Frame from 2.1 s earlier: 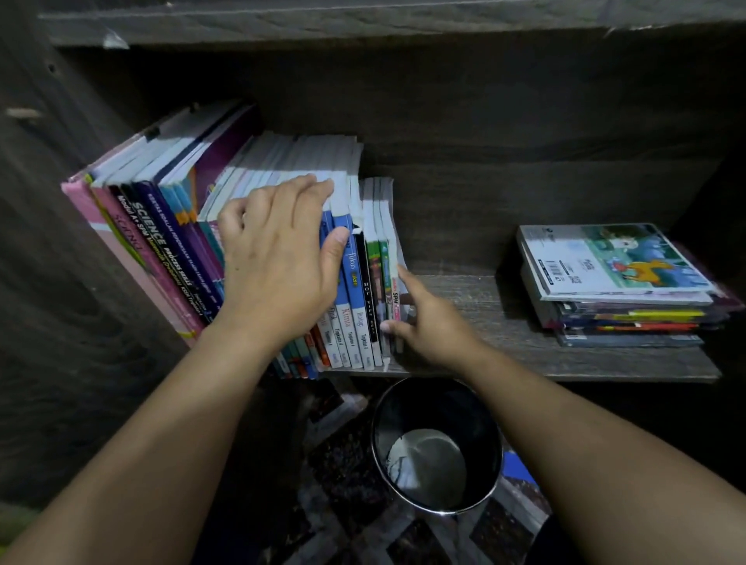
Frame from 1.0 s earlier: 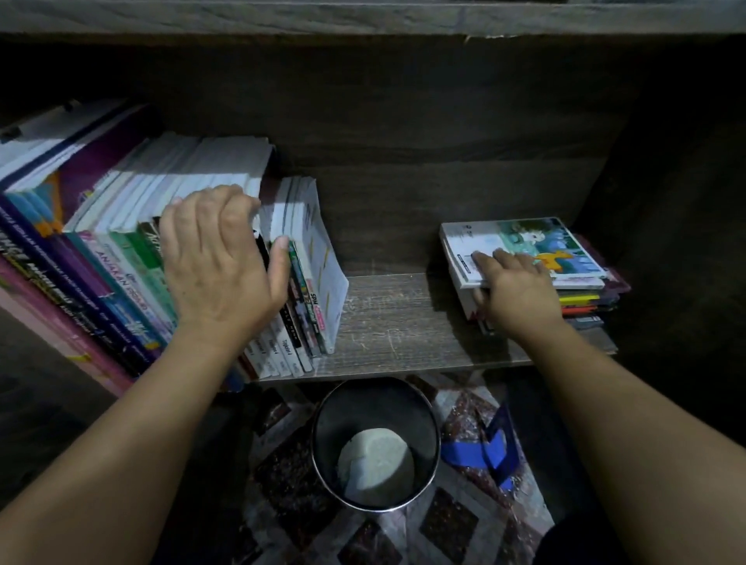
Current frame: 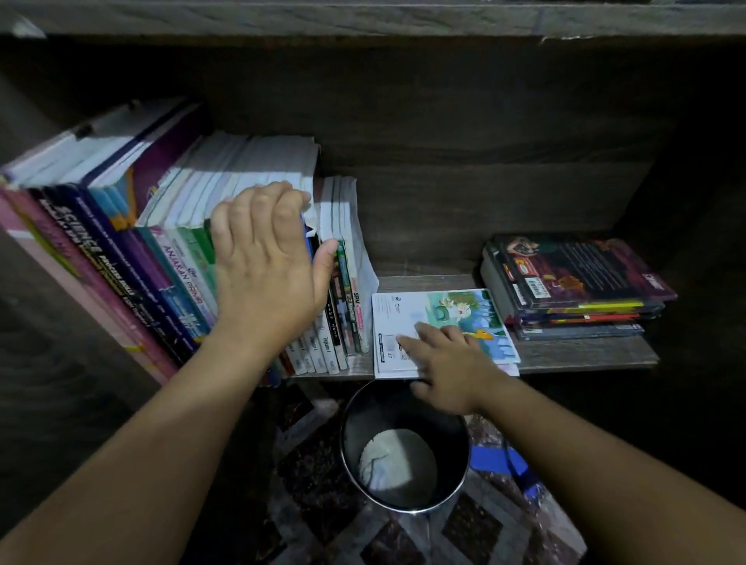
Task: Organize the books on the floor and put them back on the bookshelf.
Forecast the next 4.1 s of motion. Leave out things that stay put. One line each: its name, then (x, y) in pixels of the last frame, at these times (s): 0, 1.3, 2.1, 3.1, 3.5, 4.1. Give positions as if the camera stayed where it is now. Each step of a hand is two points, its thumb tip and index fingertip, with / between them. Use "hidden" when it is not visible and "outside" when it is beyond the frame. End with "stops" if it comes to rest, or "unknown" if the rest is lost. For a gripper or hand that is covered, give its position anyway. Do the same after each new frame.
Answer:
white book with green cartoon cover: (441, 330) (377, 279) (370, 280) stops
dark maroon comic books: (577, 273) (577, 273) (577, 273) (590, 263) (516, 275) (446, 308)
left hand: (326, 237)/(288, 197) (296, 232)/(273, 192) (309, 224)/(269, 188) stops
right hand: (412, 383)/(400, 331) (359, 349)/(375, 265) (448, 307)/(440, 269) (560, 295)/(553, 256) (510, 310)/(492, 285) (471, 305)/(503, 262)

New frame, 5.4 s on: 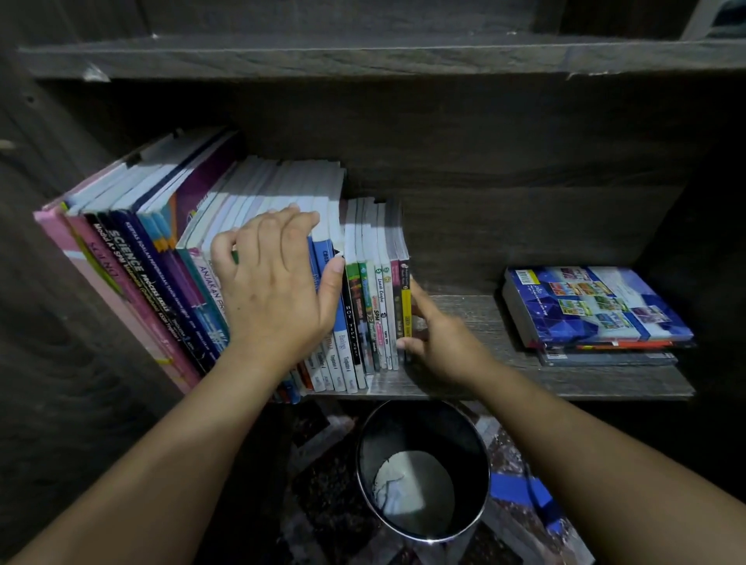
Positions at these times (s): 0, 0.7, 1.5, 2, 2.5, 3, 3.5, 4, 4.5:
blue book with colourful pictures: (597, 305) (607, 304) (520, 316) (482, 297) (431, 295) (415, 296) (416, 227) (419, 250) (392, 423)
comic book with red-orange spine: (624, 345) (666, 343) (564, 346) (491, 348) (446, 307) (426, 301) (433, 295) (436, 294) (431, 310)
left hand: (331, 247)/(299, 215) (330, 246)/(294, 215) (330, 249)/(294, 215) (331, 250)/(295, 217) (332, 250)/(297, 217) (332, 254)/(298, 218) (420, 310)/(413, 238) (420, 319)/(406, 285) (389, 313)/(399, 259)
right hand: (395, 342)/(409, 270) (561, 346)/(546, 288) (523, 329)/(555, 292) (491, 285)/(508, 234) (427, 348)/(435, 307) (411, 326)/(413, 287) (443, 316)/(431, 250) (453, 309)/(434, 258) (424, 298)/(417, 220)

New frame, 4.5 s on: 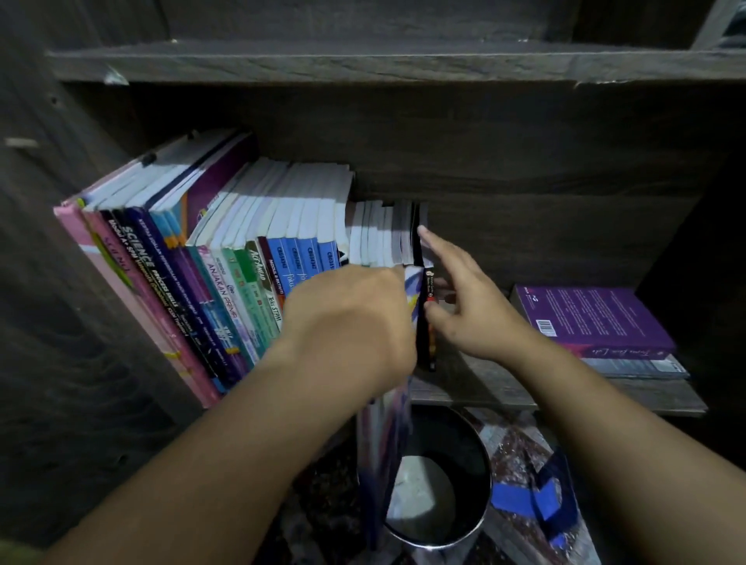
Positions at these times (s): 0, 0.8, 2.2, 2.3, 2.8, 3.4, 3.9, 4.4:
dark maroon comic books: (403, 239) (428, 340) (417, 298) (417, 299) (417, 298) (424, 314) stops
blue book with colourful pictures: (387, 425) (358, 433) (388, 302) stops
comic book with red-orange spine: (430, 315) (441, 346) (429, 307) (429, 305) (431, 306) hidden hidden hidden
left hand: (390, 316)/(403, 262) (370, 329)/(411, 276) (341, 257)/(310, 219) (341, 259)/(310, 222) (343, 260)/(309, 223) (364, 286)/(313, 224) (360, 312)/(316, 222) (335, 339)/(310, 225)
right hand: (427, 302)/(422, 225) (414, 274)/(424, 249) (395, 350)/(433, 280) (396, 347)/(431, 281) (398, 322)/(431, 250) (386, 310)/(396, 240) (379, 303)/(400, 238) (370, 305)/(395, 235)

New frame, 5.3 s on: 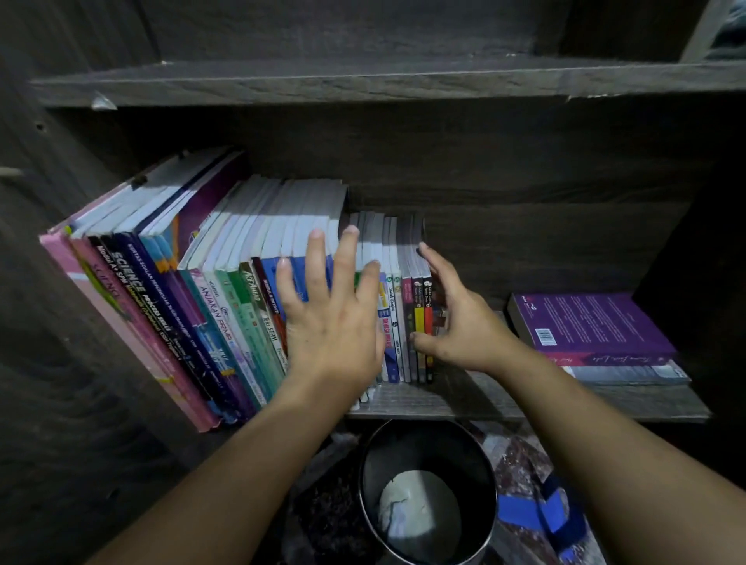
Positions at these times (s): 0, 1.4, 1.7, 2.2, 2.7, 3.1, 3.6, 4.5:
thick purple paperback: (590, 326) (582, 328) (541, 331) (501, 332) (486, 304) (439, 303) (446, 303) (446, 303)
thin grey paperback: (624, 373) (624, 373) (624, 373) (624, 373) (624, 373) (624, 373) (597, 341) (525, 353)
left hand: (374, 329)/(365, 270) (422, 317)/(415, 262) (407, 320)/(414, 262) (407, 320)/(415, 261) (405, 318)/(387, 258) (432, 324)/(420, 257) (432, 314)/(427, 268) (432, 318)/(430, 268)
right hand: (411, 340)/(421, 244) (555, 374)/(601, 308) (547, 385)/(564, 315) (532, 370)/(543, 309) (504, 307)/(518, 254) (458, 340)/(452, 285) (564, 352)/(617, 334) (529, 351)/(591, 334)

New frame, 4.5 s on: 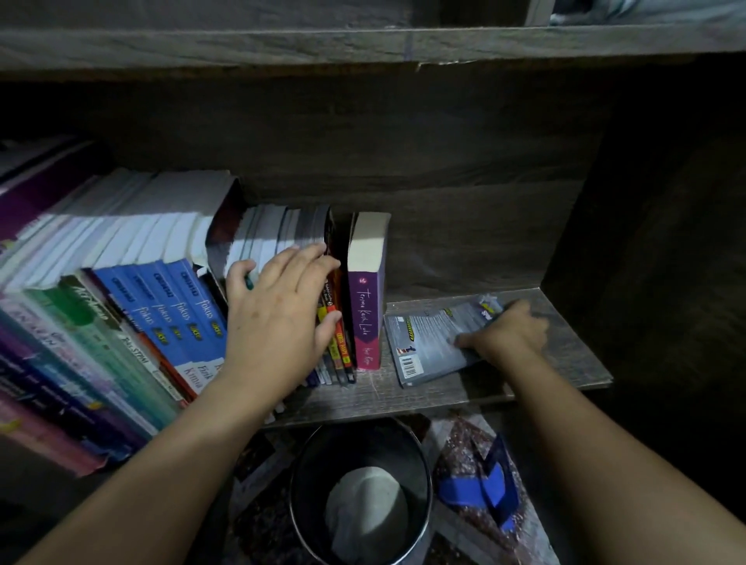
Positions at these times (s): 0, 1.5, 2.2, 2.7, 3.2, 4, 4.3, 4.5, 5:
thin grey paperback: (443, 340) (355, 302) (357, 324) (337, 231) stops
left hand: (335, 316)/(328, 263) (241, 329)/(217, 268) (243, 323)/(217, 267) (242, 330)/(222, 285) (246, 318)/(224, 270) (242, 331)/(192, 257) (227, 351)/(148, 241) (210, 357)/(90, 235) (171, 377)/(68, 263)
right hand: (448, 338)/(506, 314) (352, 274)/(349, 246) (324, 246)/(342, 221) (314, 310)/(325, 233) (290, 297)/(308, 248) (263, 313)/(271, 246) (246, 314)/(272, 250) (244, 307)/(275, 248) (177, 308)/(163, 230)

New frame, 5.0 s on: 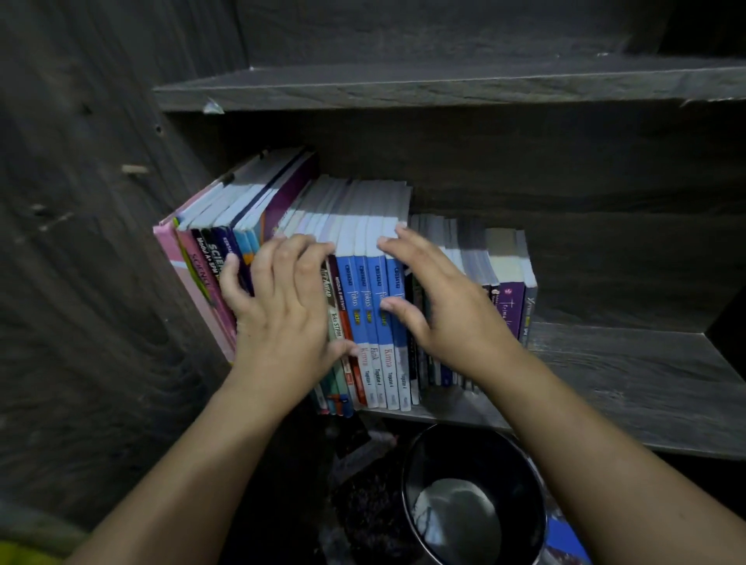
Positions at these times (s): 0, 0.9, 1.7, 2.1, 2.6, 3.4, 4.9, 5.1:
blue metal bookend: (564, 538) (564, 538) (564, 538) (564, 538) (564, 538) (623, 534) (681, 418) (676, 410)
left hand: (357, 352)/(311, 249) (319, 332)/(222, 209) (273, 333)/(182, 238) (298, 348)/(207, 267) (391, 366)/(338, 284) (530, 329)/(519, 285) (535, 312)/(527, 259) (551, 288)/(513, 234)
right hand: (382, 296)/(384, 231) (340, 293)/(335, 236) (286, 295)/(296, 240) (296, 315)/(302, 219) (443, 346)/(436, 272) (633, 518)/(630, 500) (675, 357)/(673, 301) (641, 353)/(656, 296)

